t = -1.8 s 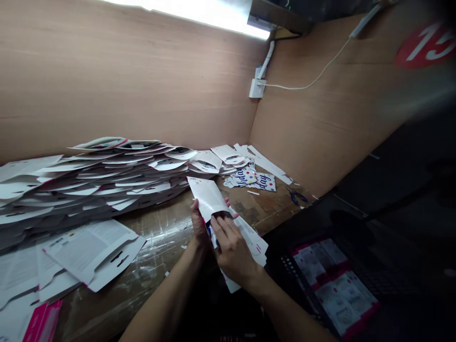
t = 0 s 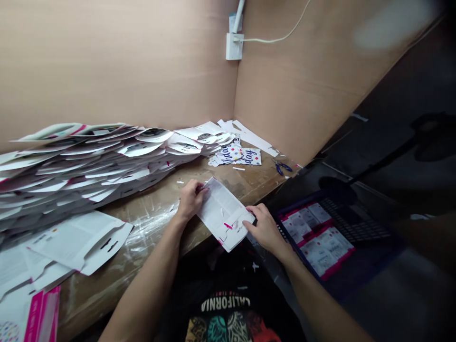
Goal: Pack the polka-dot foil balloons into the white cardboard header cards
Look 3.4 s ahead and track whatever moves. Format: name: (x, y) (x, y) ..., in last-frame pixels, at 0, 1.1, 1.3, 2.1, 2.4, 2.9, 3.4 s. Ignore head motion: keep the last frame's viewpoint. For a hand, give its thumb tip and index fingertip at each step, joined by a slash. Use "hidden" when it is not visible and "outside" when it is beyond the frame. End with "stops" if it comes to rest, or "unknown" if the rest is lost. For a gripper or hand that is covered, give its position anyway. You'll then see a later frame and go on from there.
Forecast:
white cardboard header card: (224, 215) (224, 200) (214, 189) (190, 178) (188, 180) (181, 175) (180, 176)
polka-dot foil balloon: (249, 156) (249, 156) (249, 156) (251, 153) (236, 198) (225, 199) hidden
left hand: (207, 190)/(204, 191) (203, 183)/(196, 173) (195, 181)/(204, 177) (177, 171)/(198, 165) (178, 172)/(203, 166) (178, 173)/(196, 168) (174, 175)/(194, 167)
right hand: (247, 221)/(246, 210) (252, 201)/(244, 193) (246, 193)/(237, 191) (258, 146)/(257, 150) (241, 199)/(235, 192) (234, 203)/(229, 204) unknown

